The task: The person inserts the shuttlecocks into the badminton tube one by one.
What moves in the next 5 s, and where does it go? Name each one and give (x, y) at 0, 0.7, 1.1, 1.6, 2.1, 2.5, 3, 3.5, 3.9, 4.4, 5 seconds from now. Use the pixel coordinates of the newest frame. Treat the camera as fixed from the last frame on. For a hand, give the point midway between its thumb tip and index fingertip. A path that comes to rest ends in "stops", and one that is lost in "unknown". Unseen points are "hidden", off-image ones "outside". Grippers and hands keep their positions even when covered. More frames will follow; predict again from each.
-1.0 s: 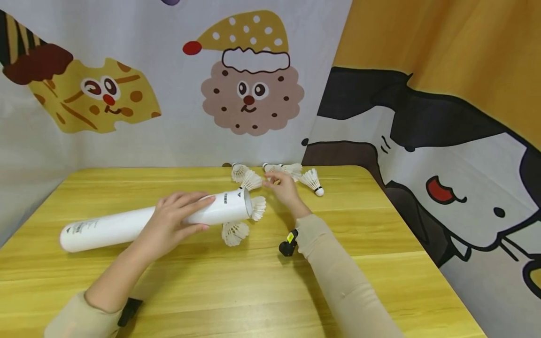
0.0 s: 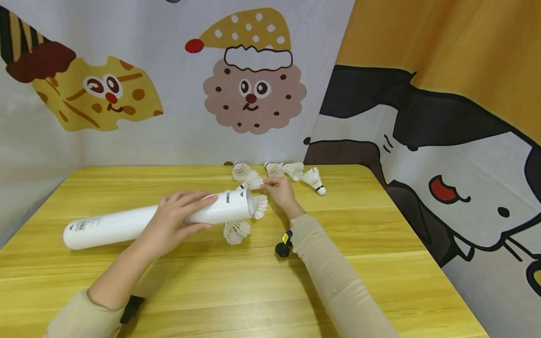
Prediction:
white feather shuttlecock: (252, 181) (257, 174) (261, 173) (266, 177) (273, 184) (269, 192) (259, 199) (255, 201) (253, 200) hidden hidden
right hand: (262, 184) (270, 177) (275, 177) (281, 183) (290, 193) (288, 200) (272, 210) (258, 217) (255, 212) (250, 212) (250, 212)

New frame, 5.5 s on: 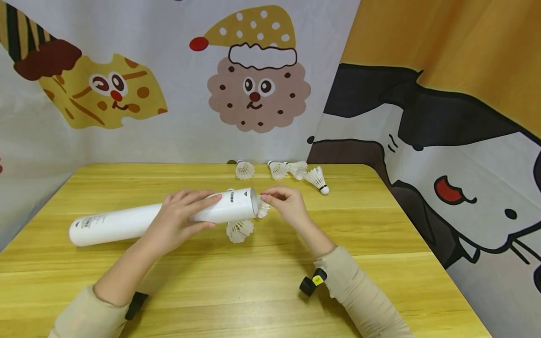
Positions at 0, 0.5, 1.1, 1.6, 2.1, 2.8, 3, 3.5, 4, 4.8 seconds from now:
right hand: (264, 196) (276, 178) (277, 172) (276, 173) (273, 172) (272, 174) (272, 175) (275, 175) (288, 176) (290, 180)

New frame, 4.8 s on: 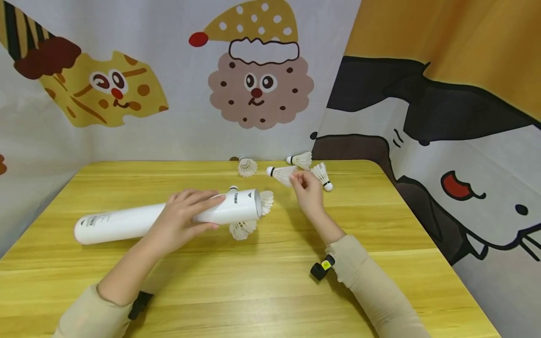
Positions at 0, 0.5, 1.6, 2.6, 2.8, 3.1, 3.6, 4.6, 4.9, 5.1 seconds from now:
white feather shuttlecock: (283, 175) (282, 189) (264, 204) hidden hidden hidden hidden hidden hidden hidden
right hand: (293, 177) (298, 195) (275, 217) (260, 218) (258, 217) (258, 216) (261, 211) (299, 181) (313, 172) (317, 169)

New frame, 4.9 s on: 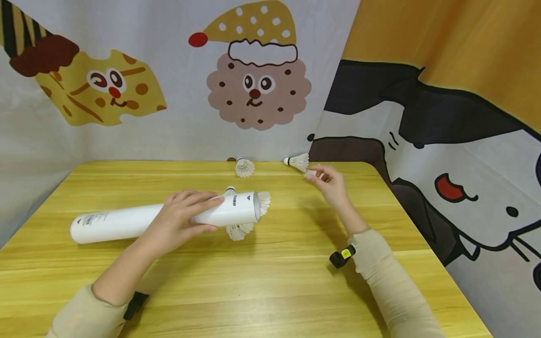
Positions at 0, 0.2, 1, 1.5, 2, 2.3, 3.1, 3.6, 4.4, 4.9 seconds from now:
white feather shuttlecock: (314, 175) (314, 175) (314, 175) (316, 178) (319, 183) (318, 184) (311, 181) (311, 178) (301, 182) (289, 186)
right hand: (311, 173) (314, 170) (317, 167) (316, 169) (317, 173) (320, 171) (320, 175) (321, 178) (314, 182) (303, 189)

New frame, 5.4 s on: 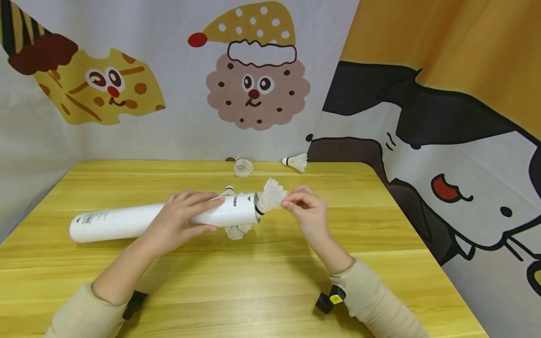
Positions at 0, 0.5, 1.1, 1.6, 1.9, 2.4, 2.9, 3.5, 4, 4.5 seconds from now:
white feather shuttlecock: (270, 197) (263, 200) (259, 202) (257, 202) (255, 201) hidden hidden hidden hidden hidden
right hand: (284, 203) (274, 212) (264, 216) (259, 215) (256, 214) (250, 211) (253, 213) (273, 196) (294, 175) (304, 166)

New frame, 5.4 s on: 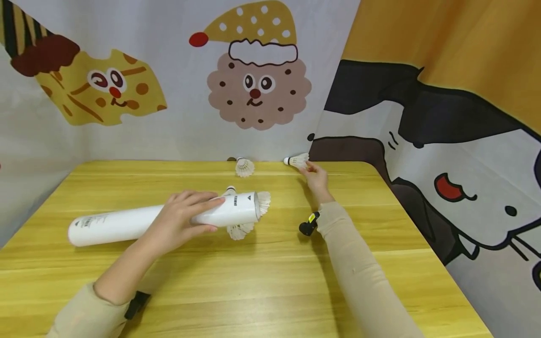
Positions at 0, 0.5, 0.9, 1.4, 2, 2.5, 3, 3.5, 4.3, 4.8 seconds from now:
white feather shuttlecock: (297, 161) (298, 162) (297, 164) (296, 167) (300, 169) (301, 167) (298, 170) (290, 183) (272, 201) (266, 203)
right hand: (304, 165) (302, 169) (300, 170) (306, 171) (312, 174) (314, 173) (314, 176) (309, 191) (290, 212) (278, 218)

